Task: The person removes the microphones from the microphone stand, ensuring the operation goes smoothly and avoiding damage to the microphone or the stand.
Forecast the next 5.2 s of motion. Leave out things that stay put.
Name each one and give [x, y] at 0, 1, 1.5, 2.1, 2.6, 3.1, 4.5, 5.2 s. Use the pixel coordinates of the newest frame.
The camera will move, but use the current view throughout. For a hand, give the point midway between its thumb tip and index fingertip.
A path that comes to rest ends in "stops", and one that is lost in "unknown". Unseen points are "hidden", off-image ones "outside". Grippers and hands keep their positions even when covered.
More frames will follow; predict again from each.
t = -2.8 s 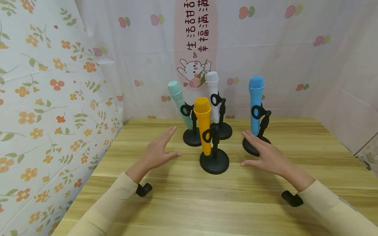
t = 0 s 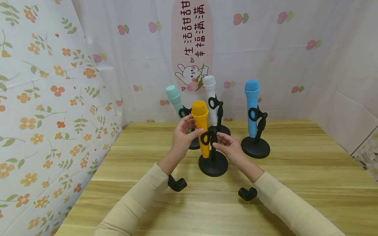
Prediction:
orange toy microphone: [202, 127] [202, 127] [202, 127] [202, 127] [202, 127] [201, 125] [197, 119] [195, 118]
left hand: [201, 122] [203, 121] [202, 121] [202, 120] [202, 120] [201, 118] [196, 111] [193, 110]

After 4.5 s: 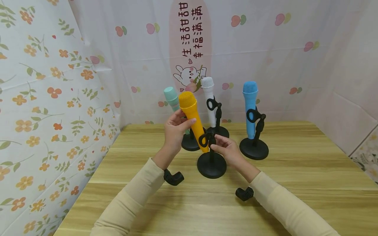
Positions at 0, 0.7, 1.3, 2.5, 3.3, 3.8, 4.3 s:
orange toy microphone: [195, 121] [193, 119] [190, 119] [185, 118] [183, 117] [180, 116] [176, 116]
left hand: [194, 113] [191, 111] [187, 111] [181, 111] [178, 110] [175, 110] [170, 109]

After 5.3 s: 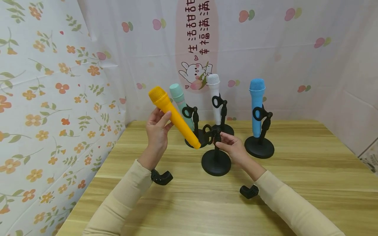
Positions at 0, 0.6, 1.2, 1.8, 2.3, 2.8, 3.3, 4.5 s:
orange toy microphone: [175, 117] [175, 124] [171, 134] [167, 142] [162, 148] [154, 154] [144, 162] [127, 176]
black microphone stand: [217, 151] [217, 151] [217, 151] [217, 151] [216, 151] [211, 149] [202, 147] [179, 137]
left hand: [169, 108] [169, 113] [166, 122] [165, 129] [160, 133] [153, 139] [144, 145] [129, 159]
right hand: [221, 138] [220, 138] [221, 138] [222, 138] [220, 137] [214, 135] [204, 131] [177, 120]

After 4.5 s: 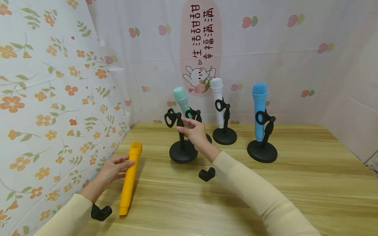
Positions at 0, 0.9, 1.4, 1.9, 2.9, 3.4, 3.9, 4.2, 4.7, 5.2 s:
orange toy microphone: [130, 176] [124, 183] [123, 184] [124, 184] [124, 185] [125, 184] stops
black microphone stand: [182, 139] [169, 135] [167, 134] stops
left hand: [133, 160] [132, 166] [131, 168] stops
right hand: [180, 122] [167, 120] stops

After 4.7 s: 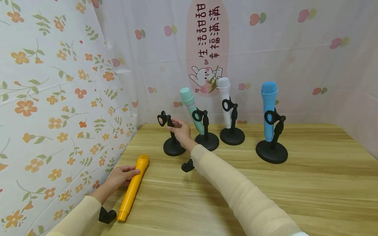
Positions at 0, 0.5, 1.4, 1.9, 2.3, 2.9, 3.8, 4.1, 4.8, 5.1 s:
orange toy microphone: [134, 186] [136, 186] [144, 168] stops
left hand: [140, 170] [140, 170] [136, 165] [137, 157] [141, 152] [158, 143] [179, 129] [182, 124] [186, 116] [188, 112]
right hand: [170, 123] [172, 122] [175, 126] [180, 131] [184, 133] [196, 135] [213, 127] [214, 126] [213, 122] [210, 120]

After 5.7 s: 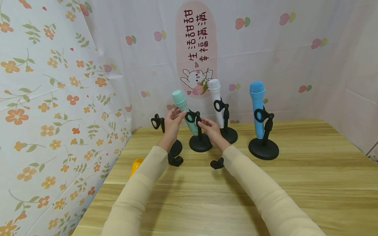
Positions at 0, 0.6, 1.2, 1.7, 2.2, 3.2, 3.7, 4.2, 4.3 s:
mint green toy microphone: [185, 112] [186, 112] [185, 112] [186, 113] [186, 110] [192, 114] [197, 118] [201, 121] [201, 122]
black microphone stand: [200, 132] [200, 133] [200, 133] [200, 133] [200, 133] [210, 139] [214, 143] [218, 149] [218, 150]
left hand: [184, 108] [185, 106] [185, 105] [185, 105] [185, 103] [192, 107] [197, 110] [201, 114] [201, 115]
right hand: [201, 120] [201, 120] [200, 119] [200, 119] [200, 119] [209, 123] [216, 128] [219, 133] [220, 134]

